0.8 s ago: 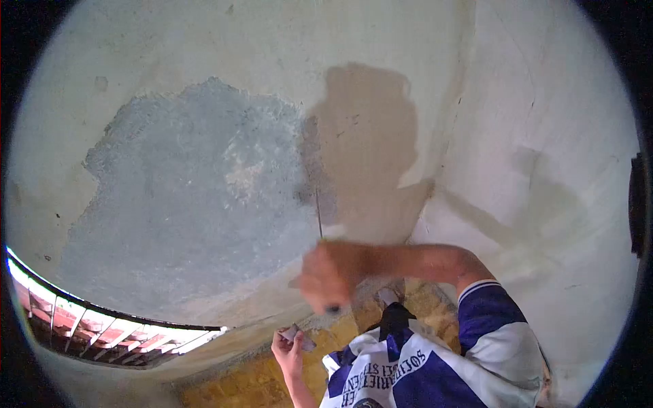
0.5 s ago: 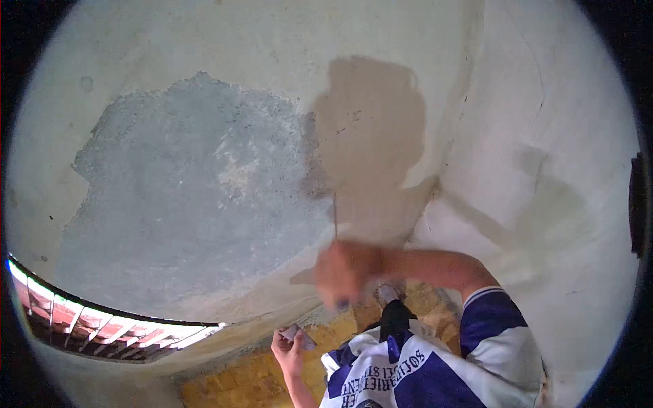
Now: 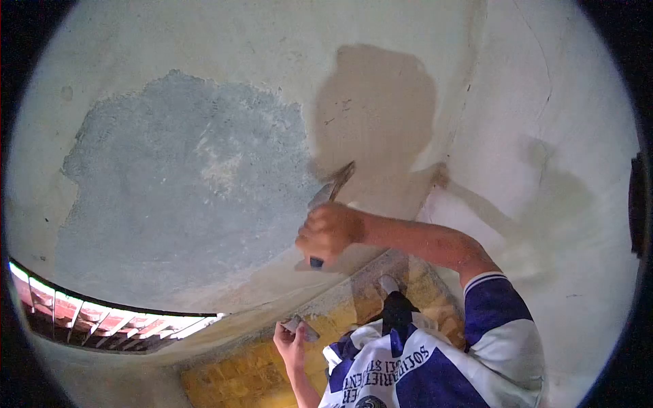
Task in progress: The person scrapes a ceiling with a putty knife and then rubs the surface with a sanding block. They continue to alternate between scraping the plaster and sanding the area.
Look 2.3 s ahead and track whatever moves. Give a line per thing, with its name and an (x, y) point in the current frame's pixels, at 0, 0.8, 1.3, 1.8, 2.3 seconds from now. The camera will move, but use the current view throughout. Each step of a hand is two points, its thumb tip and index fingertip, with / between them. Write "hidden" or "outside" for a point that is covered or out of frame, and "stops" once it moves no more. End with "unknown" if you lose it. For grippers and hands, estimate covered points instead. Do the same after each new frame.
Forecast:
putty knife with dark handle: (331, 201) (321, 277) (320, 240) (330, 280) (320, 250)
right hand: (320, 279)/(321, 269) (327, 322)/(331, 315) (313, 289)/(317, 280) (334, 327)/(335, 322) (318, 300)/(320, 291)

